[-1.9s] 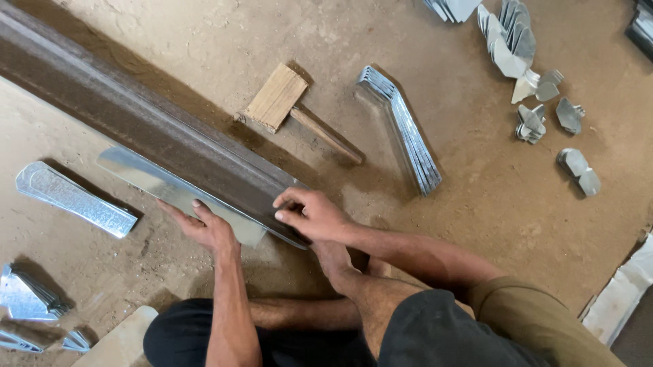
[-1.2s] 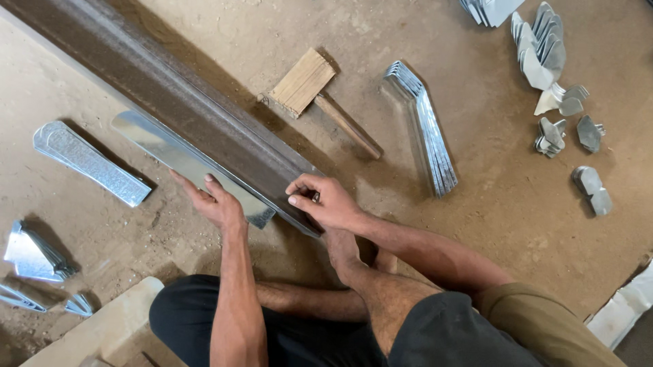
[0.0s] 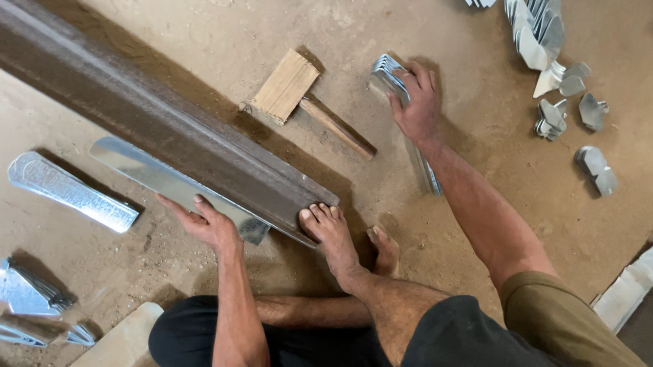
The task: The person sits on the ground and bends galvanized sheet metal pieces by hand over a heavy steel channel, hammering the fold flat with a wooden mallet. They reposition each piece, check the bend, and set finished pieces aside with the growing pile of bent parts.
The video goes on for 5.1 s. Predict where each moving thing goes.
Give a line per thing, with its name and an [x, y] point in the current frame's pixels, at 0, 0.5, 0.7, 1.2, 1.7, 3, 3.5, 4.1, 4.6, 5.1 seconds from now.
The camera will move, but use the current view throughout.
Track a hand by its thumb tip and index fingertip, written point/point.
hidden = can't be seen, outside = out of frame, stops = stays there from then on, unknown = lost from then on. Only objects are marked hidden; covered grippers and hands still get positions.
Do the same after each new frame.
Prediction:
galvanized sheet metal strip with rounded end: [180, 188] [178, 188] [178, 188] [178, 188] [180, 188] [180, 185] [180, 185] [187, 174] [190, 178] [170, 181]
left hand: [197, 195]/[157, 196] [196, 196]/[157, 198] [194, 195]/[155, 198] [197, 196]/[156, 197] [197, 198]/[157, 197] [199, 196]/[156, 193] [202, 196]/[162, 194] [200, 185]/[161, 181] [259, 222]/[228, 201] [251, 227]/[218, 206]
right hand: [391, 96]/[395, 72] [387, 86]/[387, 72] [387, 84]/[389, 65] [389, 84]/[390, 63] [391, 82]/[391, 56] [314, 132]/[314, 119] [295, 163]/[291, 153] [276, 212]/[279, 208] [275, 212]/[278, 207] [273, 195]/[276, 183]

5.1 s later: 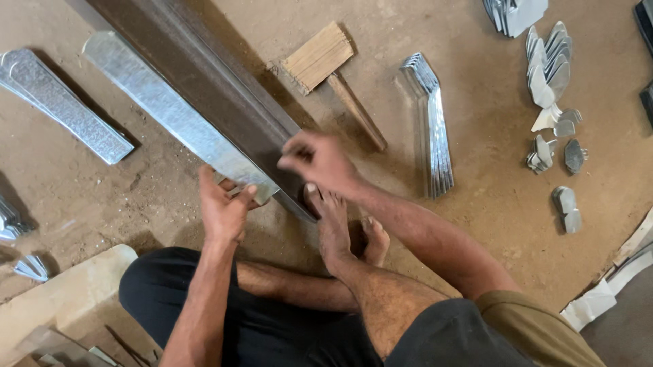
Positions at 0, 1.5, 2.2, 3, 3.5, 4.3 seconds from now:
galvanized sheet metal strip with rounded end: [179, 120] [214, 125] [217, 124] [247, 153] [248, 150] [237, 135]
wooden mallet: [331, 74] [360, 137] [417, 152] [368, 110] [368, 106] [289, 50]
left hand: [251, 189]/[221, 160] [261, 170]/[228, 143] [261, 168]/[230, 140] [293, 198]/[263, 173] [293, 201]/[262, 177] [176, 73]/[160, 81]
right hand: [284, 160]/[289, 150] [385, 189]/[381, 181] [330, 210]/[330, 183] [409, 144]/[406, 121] [411, 137]/[408, 112] [316, 108]/[317, 126]

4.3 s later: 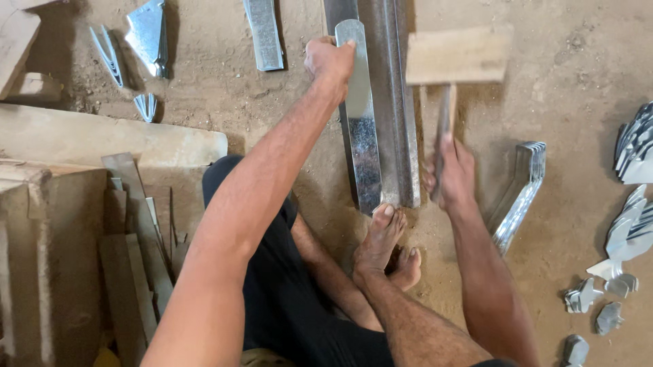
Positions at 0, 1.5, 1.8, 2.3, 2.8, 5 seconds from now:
wooden mallet: [454, 76] [609, 141] [576, 129] [587, 112] [589, 136] [522, 195]
left hand: [356, 38]/[337, 35] [350, 41]/[346, 46] [351, 39]/[349, 43] [354, 38]/[354, 50] [351, 34]/[349, 40] [350, 53]/[348, 62]
right hand: [447, 135]/[432, 149] [580, 132]/[535, 108] [558, 108]/[509, 122] [505, 156]/[483, 150] [510, 185]/[495, 178] [446, 235]/[452, 238]

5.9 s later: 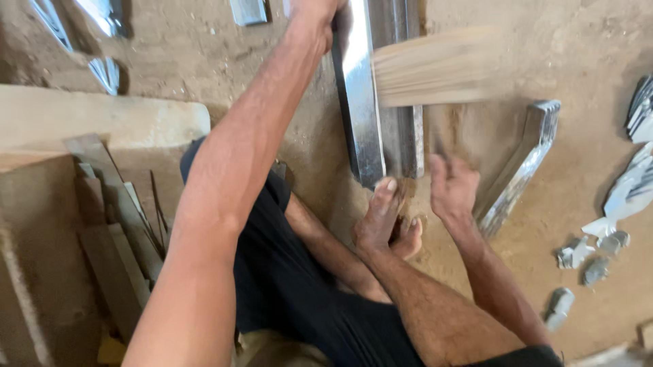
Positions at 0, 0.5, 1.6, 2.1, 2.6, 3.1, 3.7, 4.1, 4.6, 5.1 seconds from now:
galvanized sheet metal strip with rounded end: [359, 84] [362, 83] [360, 75] [358, 72] [353, 78] [350, 57] [353, 67] [352, 62] [409, 29] [435, 125]
wooden mallet: [441, 84] [581, 159] [613, 43] outside [473, 70] [427, 78] [588, 256] [569, 233] [476, 131] [480, 143]
left hand: outside/[344, 4] outside outside outside [368, 146]/[358, 117] [360, 109]/[353, 80] [360, 107]/[351, 75] [358, 108]/[349, 78] [331, 99]/[348, 56] [557, 188]/[629, 150]
right hand: [441, 158]/[446, 163] [497, 128]/[469, 135] [541, 84]/[492, 90] [510, 43]/[473, 68] [450, 147]/[439, 164] [444, 160]/[441, 170] [572, 238]/[536, 223] [460, 223]/[450, 218] [438, 179]/[481, 143] [374, 151]/[400, 134]

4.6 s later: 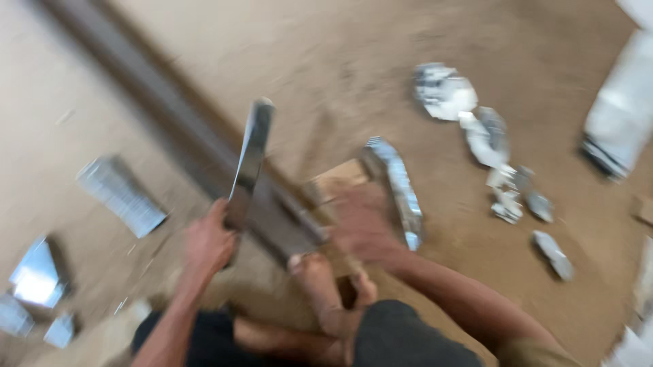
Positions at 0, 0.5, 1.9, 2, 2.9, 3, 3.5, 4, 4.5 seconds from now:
galvanized sheet metal strip with rounded end: [248, 168] [223, 213] [223, 274] [220, 262] [230, 224] [193, 201] [213, 206] [222, 200] [236, 202]
wooden mallet: [340, 187] [349, 191] [349, 191] [349, 191] [349, 191] [349, 191] [354, 191] [357, 183] [330, 208]
left hand: [229, 234]/[224, 204] [280, 200]/[278, 169] [261, 253]/[253, 249] [262, 252]/[253, 248] [266, 242]/[251, 232] [253, 241]/[239, 229] [259, 246]/[242, 232] [254, 233]/[231, 221] [262, 229]/[246, 214]
right hand: [330, 232]/[336, 192] [237, 245]/[249, 225] [244, 251]/[261, 243] [243, 250]/[261, 241] [243, 246]/[255, 214] [266, 224]/[278, 191] [356, 227]/[366, 212] [373, 224]/[378, 221] [350, 250]/[351, 258]

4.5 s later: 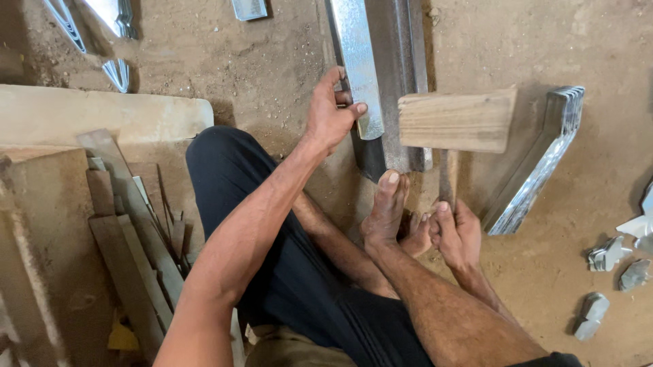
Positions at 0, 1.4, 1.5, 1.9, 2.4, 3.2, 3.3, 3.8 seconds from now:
galvanized sheet metal strip with rounded end: [356, 53] [366, 80] [365, 81] [363, 67] stops
wooden mallet: [454, 138] [530, 129] [545, 101] [502, 120] outside outside outside outside
left hand: [363, 108]/[358, 77] [372, 153]/[363, 126] [370, 148]/[362, 127] [353, 40]/[334, 26] outside outside outside outside
right hand: [442, 201]/[433, 207] [433, 143]/[430, 138] [447, 156]/[447, 154] [468, 168]/[462, 172] [428, 36]/[415, 68] outside/[497, 27] outside/[484, 39] outside

